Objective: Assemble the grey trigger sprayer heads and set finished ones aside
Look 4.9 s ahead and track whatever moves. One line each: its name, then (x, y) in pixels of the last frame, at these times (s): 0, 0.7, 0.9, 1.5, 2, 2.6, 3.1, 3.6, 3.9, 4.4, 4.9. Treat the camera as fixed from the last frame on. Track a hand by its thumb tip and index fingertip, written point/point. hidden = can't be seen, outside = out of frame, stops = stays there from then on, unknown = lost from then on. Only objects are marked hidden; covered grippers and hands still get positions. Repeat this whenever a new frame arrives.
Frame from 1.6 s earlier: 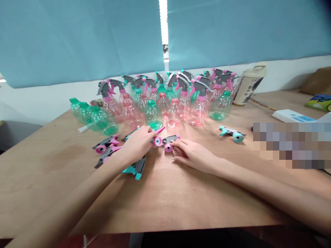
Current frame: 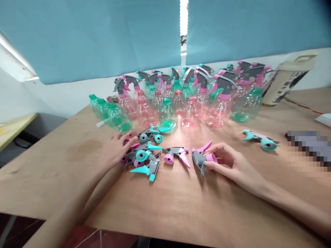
grey trigger sprayer head with pink collar: (202, 158) (183, 148) (178, 145) (187, 147) (195, 156) (188, 151) (210, 167) (197, 159) (190, 157) (188, 153) (197, 164)
grey trigger sprayer head with teal collar: (149, 166) (149, 166) (149, 166) (149, 166) (165, 185) (159, 178) (153, 170) stops
grey trigger sprayer head with pink collar: (128, 158) (131, 170) (132, 172) hidden hidden (119, 170) (122, 166) stops
grey trigger sprayer head with pink collar: (136, 171) (136, 171) (136, 171) (144, 182) (148, 175) (143, 172) (139, 170) stops
left hand: (133, 140)/(137, 137) (150, 144)/(151, 135) (150, 143)/(148, 135) (168, 155)/(162, 144) (162, 179)/(156, 154) (163, 167)/(159, 150) (214, 175)/(212, 162) (200, 164)/(199, 154) (195, 161)/(193, 151) (196, 161)/(194, 150) (200, 166)/(201, 162)
right hand: (208, 163)/(208, 156) (186, 154)/(188, 148) (178, 152)/(182, 146) (189, 153)/(191, 146) (198, 165)/(201, 156) (191, 162)/(195, 155) (211, 177)/(216, 162) (213, 163)/(210, 164) (207, 169)/(202, 170) (197, 156)/(189, 157) (199, 166)/(197, 168)

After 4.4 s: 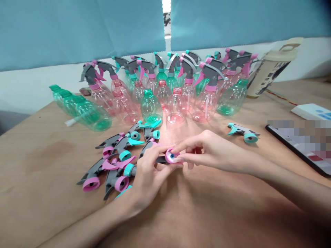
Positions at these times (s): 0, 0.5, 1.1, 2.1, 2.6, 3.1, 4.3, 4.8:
grey trigger sprayer head with pink collar: (170, 157) (179, 169) (185, 177) (181, 164) (186, 176) (195, 180) (204, 176) (209, 179)
left hand: (179, 164)/(176, 152) (183, 171)/(184, 166) (190, 181)/(188, 182) (186, 174)/(188, 170) (186, 179)/(194, 171) (195, 183)/(202, 175) (215, 184)/(211, 170) (218, 188)/(216, 178)
right hand: (178, 162)/(170, 162) (180, 172)/(178, 174) (189, 174)/(190, 185) (210, 158)/(215, 167) (200, 149)/(200, 151) (198, 162)/(205, 156) (216, 184)/(221, 178) (215, 170)/(212, 164)

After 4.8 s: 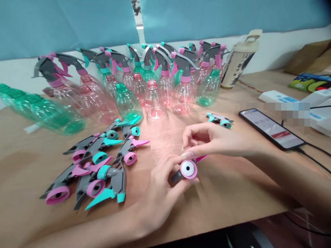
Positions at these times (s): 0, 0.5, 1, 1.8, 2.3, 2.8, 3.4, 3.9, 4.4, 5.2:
grey trigger sprayer head with pink collar: (186, 170) (174, 158) (172, 157) (170, 158) (171, 160) (171, 161) (167, 158) (172, 158) (205, 175) (246, 141)
left hand: (194, 177)/(192, 167) (182, 163)/(181, 154) (181, 165)/(181, 158) (181, 166)/(184, 152) (179, 167)/(181, 151) (180, 168)/(182, 157) (177, 165)/(180, 154) (177, 163)/(180, 151) (202, 178)/(210, 163) (182, 153)/(186, 133)
right hand: (186, 160)/(186, 154) (182, 149)/(181, 157) (180, 148)/(184, 156) (179, 154)/(182, 165) unknown

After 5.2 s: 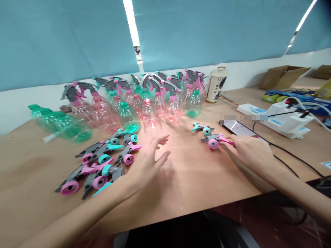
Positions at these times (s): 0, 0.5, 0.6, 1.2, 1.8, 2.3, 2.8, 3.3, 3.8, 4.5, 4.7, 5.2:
grey trigger sprayer head with teal collar: (112, 176) (112, 176) (112, 176) (118, 182) (133, 188) (154, 174) (148, 169) (148, 167) (149, 169) (151, 172) stops
left hand: (167, 151)/(170, 136) (97, 163)/(104, 156) (98, 173)/(105, 163) (112, 177)/(116, 167) (140, 185)/(138, 170) (162, 172)/(158, 158) (157, 167)/(153, 157) (156, 166)/(154, 156) (157, 170)/(157, 165) (158, 174)/(157, 164) (158, 173)/(157, 164) (158, 174)/(156, 171)

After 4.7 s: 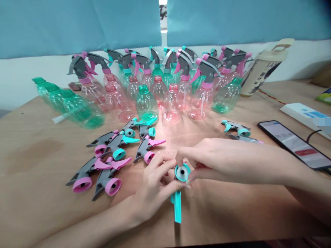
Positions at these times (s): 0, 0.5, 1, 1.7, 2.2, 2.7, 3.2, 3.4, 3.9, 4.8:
grey trigger sprayer head with teal collar: (179, 183) (181, 184) (182, 188) (188, 196) (182, 187) (182, 187) (182, 186) (182, 186) (183, 190) (182, 191)
left hand: (187, 183)/(185, 171) (188, 184)/(185, 180) (194, 194)/(186, 185) (200, 202)/(193, 188) (194, 192)/(191, 174) (194, 191)/(187, 182) (192, 193)/(188, 172) (193, 192)/(187, 175) (195, 197)/(192, 173) (196, 199)/(188, 180)
right hand: (190, 175)/(188, 175) (191, 183)/(184, 184) (191, 180)/(190, 189) (198, 180)/(197, 196) (195, 181)/(192, 178) (187, 179)/(185, 183) (193, 166)/(190, 171) (196, 169)/(188, 175) (197, 172)/(188, 173) (195, 176)/(186, 178)

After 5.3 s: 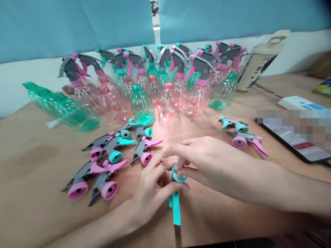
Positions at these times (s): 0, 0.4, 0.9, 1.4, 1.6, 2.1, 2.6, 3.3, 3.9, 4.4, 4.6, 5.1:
grey trigger sprayer head with teal collar: (177, 184) (187, 173) (263, 161) (275, 163) (272, 163) (265, 164) stops
grey trigger sprayer head with pink collar: (143, 150) (143, 150) (143, 150) (143, 150) (143, 150) (146, 154) (164, 159) (166, 157) (165, 160) (169, 162) (170, 164) (172, 165)
left hand: (188, 184)/(184, 168) (204, 176)/(195, 161) (280, 163)/(263, 153) (242, 165)/(240, 151) (193, 171)/(195, 166) (136, 166)/(146, 159) (163, 170)/(168, 163) (167, 167)/(170, 159) (167, 170)/(168, 160) (171, 172)/(174, 160) (172, 173)/(176, 159) (172, 174)/(179, 160)
right hand: (185, 171)/(164, 168) (226, 178)/(212, 168) outside/(323, 153) (297, 168)/(275, 153) (236, 173)/(227, 163) (153, 166)/(151, 162) (169, 160)/(170, 157) (179, 166)/(179, 163) (175, 186)/(168, 162) (176, 182)/(170, 168) (174, 184)/(169, 168) (174, 180)/(177, 180)

